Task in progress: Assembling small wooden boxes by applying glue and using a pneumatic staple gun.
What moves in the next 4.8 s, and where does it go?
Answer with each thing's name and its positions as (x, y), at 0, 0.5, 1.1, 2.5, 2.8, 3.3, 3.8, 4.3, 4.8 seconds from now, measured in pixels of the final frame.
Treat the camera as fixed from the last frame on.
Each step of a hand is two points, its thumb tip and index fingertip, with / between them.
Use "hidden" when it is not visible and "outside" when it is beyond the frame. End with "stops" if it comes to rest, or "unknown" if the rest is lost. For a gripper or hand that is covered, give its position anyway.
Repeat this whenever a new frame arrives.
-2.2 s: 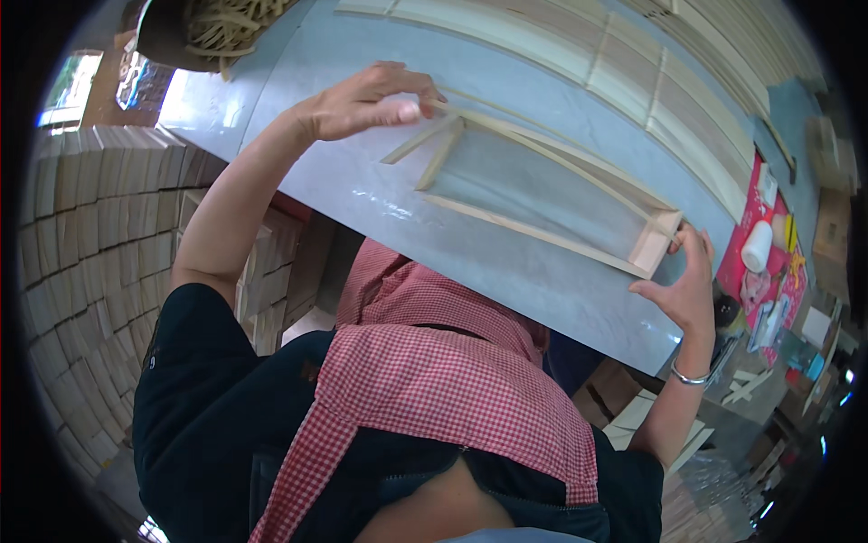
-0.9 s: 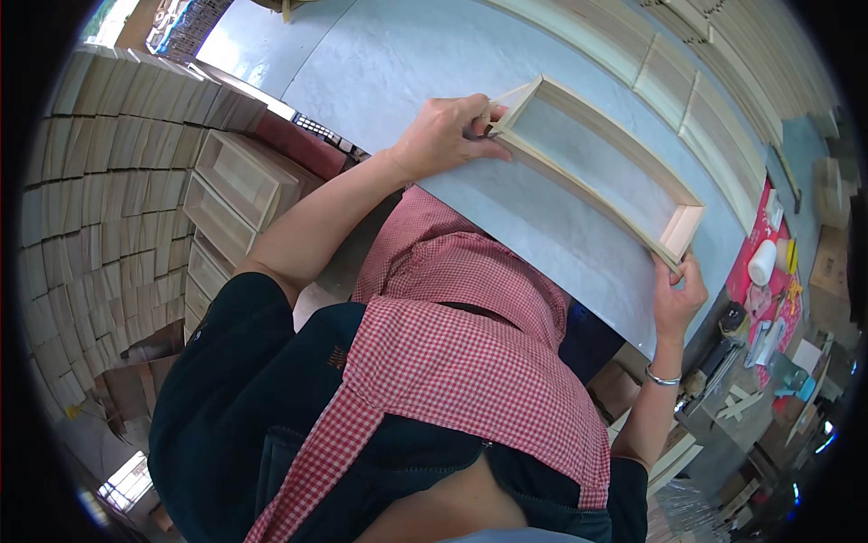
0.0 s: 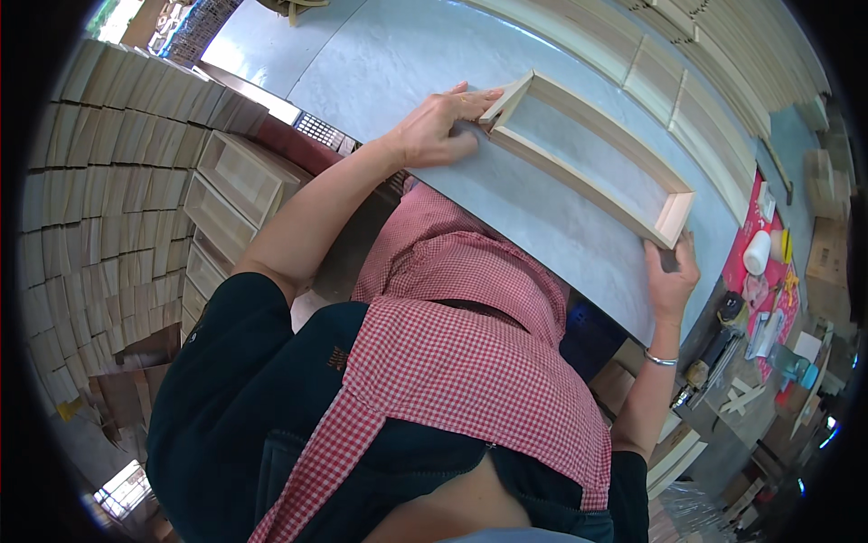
rectangular wooden box frame: (593, 157) (599, 158) (601, 157) (619, 165) (596, 157) (598, 155) (591, 155) (571, 146) (572, 151)
white glue bottle with red nozzle: (757, 251) (757, 251) (757, 251) (757, 251) (758, 240) (785, 266) (662, 135) (615, 95) (601, 87)
left hand: (486, 136)/(501, 110) (473, 123)/(494, 107) (481, 120)/(496, 90) (536, 150)/(561, 112) (483, 120)/(478, 90) (496, 137)/(501, 99) (473, 110)/(483, 93) (474, 127)/(486, 103) (482, 134)/(494, 108)
right hand: (660, 249)/(664, 251) (667, 232)/(687, 201) (662, 226)/(680, 203) (751, 236)/(762, 243) (746, 235)/(760, 251) (785, 277)/(782, 274) (692, 126)/(683, 106) (612, 51)/(618, 55) (586, 45)/(603, 47)

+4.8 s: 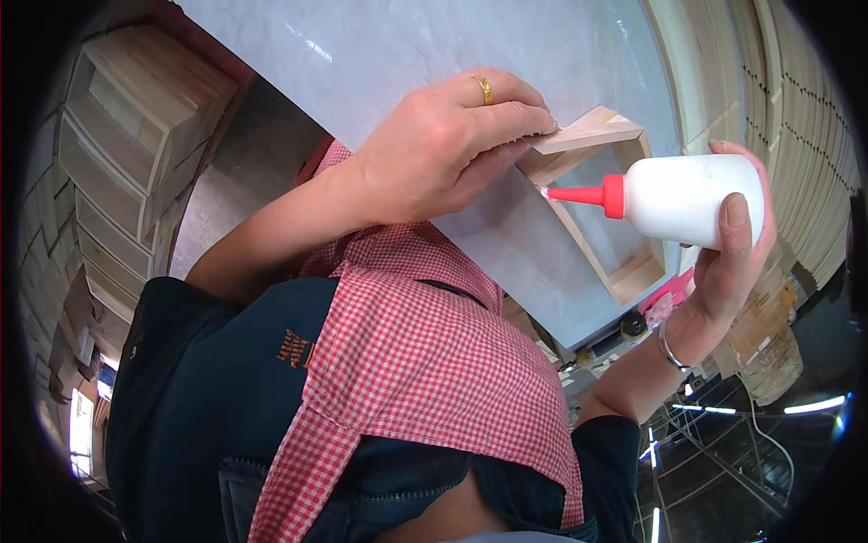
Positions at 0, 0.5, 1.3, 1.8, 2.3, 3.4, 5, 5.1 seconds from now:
rectangular wooden box frame: (599, 212) (598, 213) (609, 207) (613, 197) (615, 184) (617, 201) stops
white glue bottle with red nozzle: (686, 201) (683, 193) (689, 294) (656, 281) (629, 282) (670, 290) (617, 364) (616, 363)
left hand: (507, 141)/(548, 125) (507, 139)/(548, 126) (519, 171)/(530, 148) (524, 171)/(531, 143) (524, 168)/(568, 124) (518, 166)/(564, 117) (505, 156)/(548, 95) (505, 156)/(548, 95)
right hand: (728, 198)/(720, 141) (720, 191)/(719, 130) (721, 331)/(725, 271) (684, 315)/(687, 252) (625, 294)/(674, 261) (659, 279)/(695, 288) (613, 362)/(634, 363) (612, 363)/(634, 363)

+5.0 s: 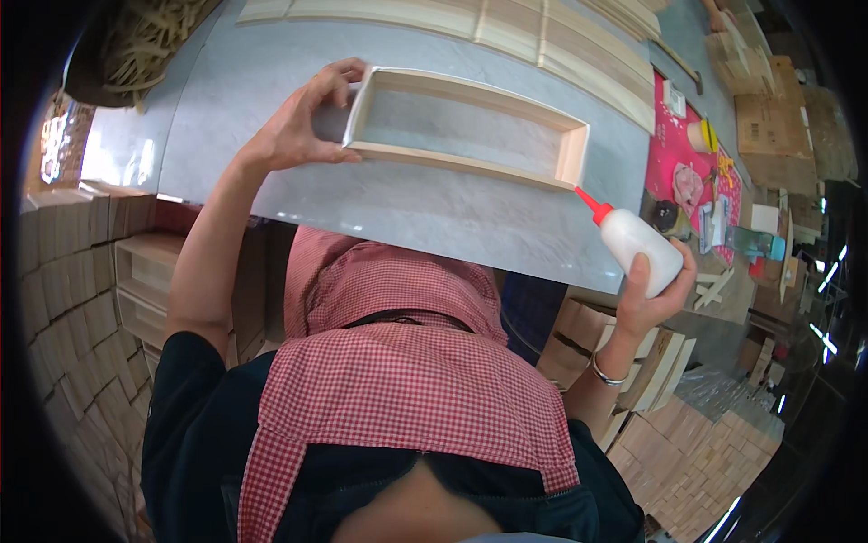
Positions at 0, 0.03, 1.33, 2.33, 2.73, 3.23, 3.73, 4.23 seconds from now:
rectangular wooden box frame: (468, 125) (469, 125) (474, 121) (475, 126) (472, 130) (432, 115) (456, 113) (479, 120)
white glue bottle with red nozzle: (636, 248) (635, 249) (572, 219) (663, 221) (685, 140) (674, 141) stops
thin wooden panel: hidden hidden hidden hidden hidden hidden (613, 380) (699, 393)
left hand: (357, 165)/(335, 110) (357, 164)/(333, 111) (372, 163)/(347, 109) (358, 166)/(339, 111) (350, 172)/(332, 118) (323, 158)/(305, 110) (342, 146)/(326, 105) (371, 158)/(356, 103)
right hand: (645, 256)/(676, 240) (644, 258)/(675, 241) (584, 227)/(624, 202) (668, 232)/(680, 234) (680, 136)/(688, 151) (689, 187)/(689, 185) (605, 366)/(593, 387) (667, 384)/(673, 392)

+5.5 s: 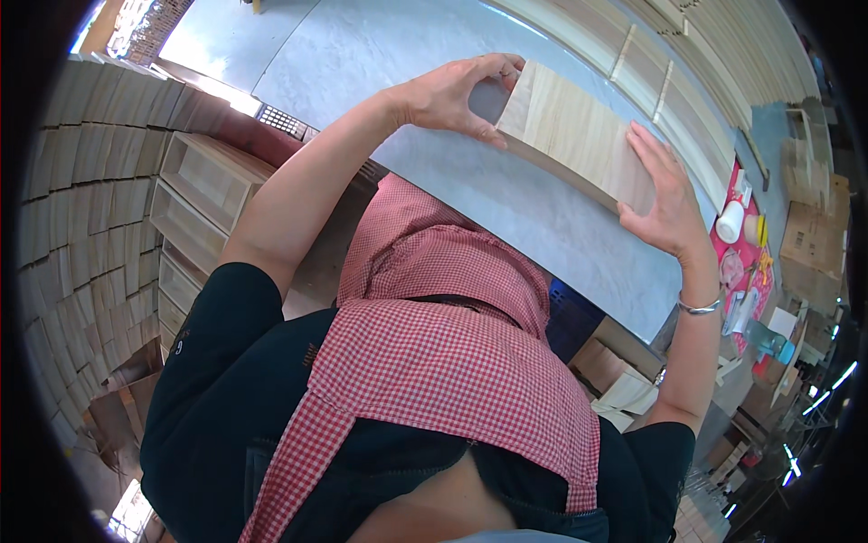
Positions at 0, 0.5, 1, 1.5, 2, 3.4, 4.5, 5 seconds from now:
thin wooden panel: (576, 133) (577, 135) (576, 128) (602, 147) (601, 146) (591, 144) (583, 133) (584, 135)
yellow pneumatic staple gun: (708, 304) (708, 304) (708, 304) (708, 304) (708, 304) (708, 304) (719, 280) (721, 275)
left hand: (500, 145)/(503, 92) (491, 136)/(490, 107) (481, 121)/(482, 114) (475, 120)/(474, 109) (466, 120)/(463, 108) (630, 206)/(638, 176) (644, 213)/(653, 174) (647, 210)/(652, 179)
right hand: (628, 202)/(629, 136) (626, 202)/(627, 136) (617, 184)/(627, 133) (653, 238)/(658, 231) (653, 231)/(656, 235) (653, 239)/(657, 242) (701, 301)/(705, 304) (728, 296)/(722, 285)

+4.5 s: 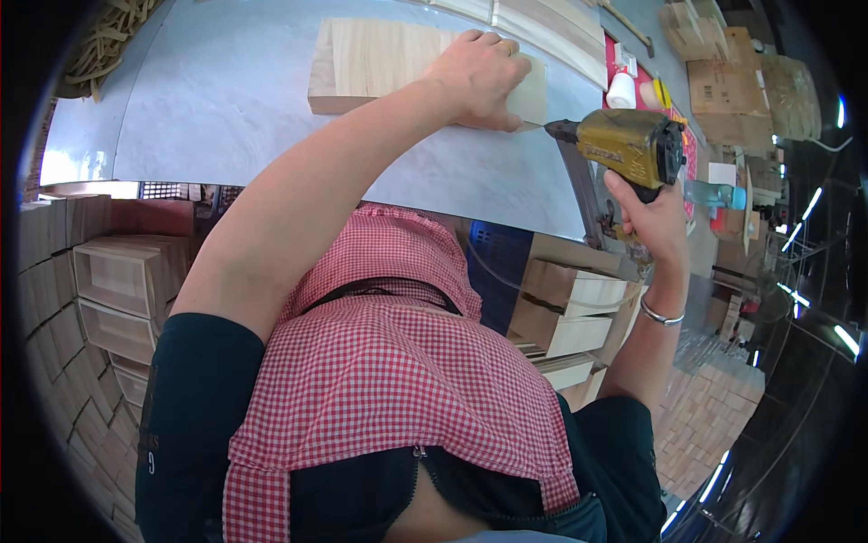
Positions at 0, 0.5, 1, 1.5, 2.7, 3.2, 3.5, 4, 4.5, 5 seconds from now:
rectangular wooden box frame: (414, 95) (412, 96) (440, 100) (473, 106) (472, 107) (501, 88) (499, 97) (501, 93) (506, 92) (320, 83)
thin wooden panel: (418, 65) (419, 67) (446, 72) (478, 72) (476, 73) (505, 53) (503, 53) (504, 52) (503, 47) (309, 71)
yellow pneumatic staple gun: (625, 147) (626, 140) (621, 129) (614, 124) (613, 126) (613, 121) (614, 118) (609, 116) (611, 104) (700, 183)
left hand: (514, 114)/(509, 74) (516, 110)/(508, 79) (450, 99)/(454, 49) (405, 99)/(416, 59) (397, 126)/(406, 43) (426, 108)/(450, 25) (437, 108)/(458, 15) (432, 111)/(457, 23) (437, 107)/(459, 19) (340, 213)/(240, 152)
right hand: (613, 174)/(621, 177) (642, 158)/(632, 151) (606, 162)/(616, 161) (598, 158)/(608, 158) (595, 171)/(609, 160) (593, 179)/(600, 142) (592, 175)/(601, 133) (589, 178)/(598, 132) (583, 172)/(594, 132) (670, 214)/(685, 198)

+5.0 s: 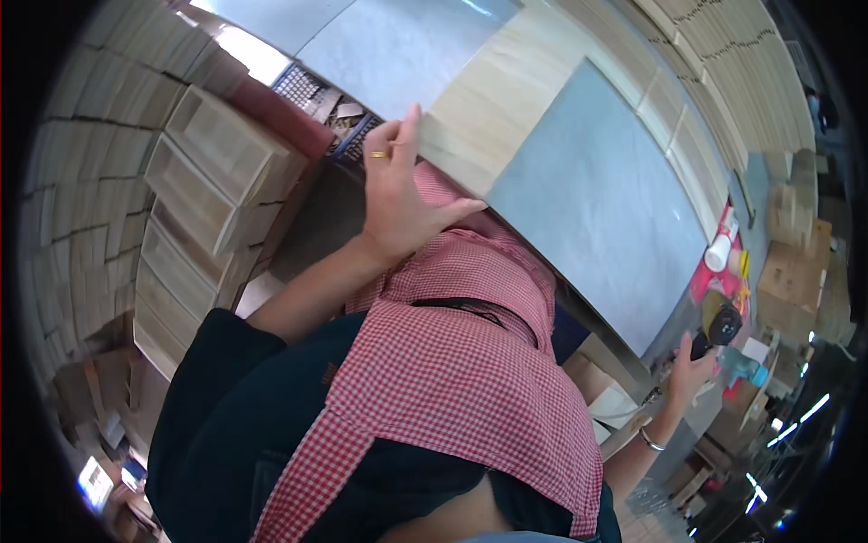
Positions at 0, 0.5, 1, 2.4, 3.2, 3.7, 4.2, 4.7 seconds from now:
rectangular wooden box frame: (505, 109) (528, 116) (519, 92) (515, 90) (509, 113) (508, 117) stops
thin wooden panel: (505, 98) (533, 103) (524, 85) (519, 82) (511, 103) (509, 107) stops
yellow pneumatic staple gun: (717, 323) (692, 314) (695, 320) stops
left hand: (468, 192)/(438, 114) (472, 164)/(472, 121) outside (499, 4)/outside outside outside outside (512, 12)/outside
right hand: (683, 341)/(702, 336) (679, 334)/(698, 328) (479, 191)/(498, 156) (475, 182)/(474, 155) (538, 202)/(558, 176) (541, 194)/(550, 161) (527, 193)/(531, 165) (524, 193)/(530, 164)

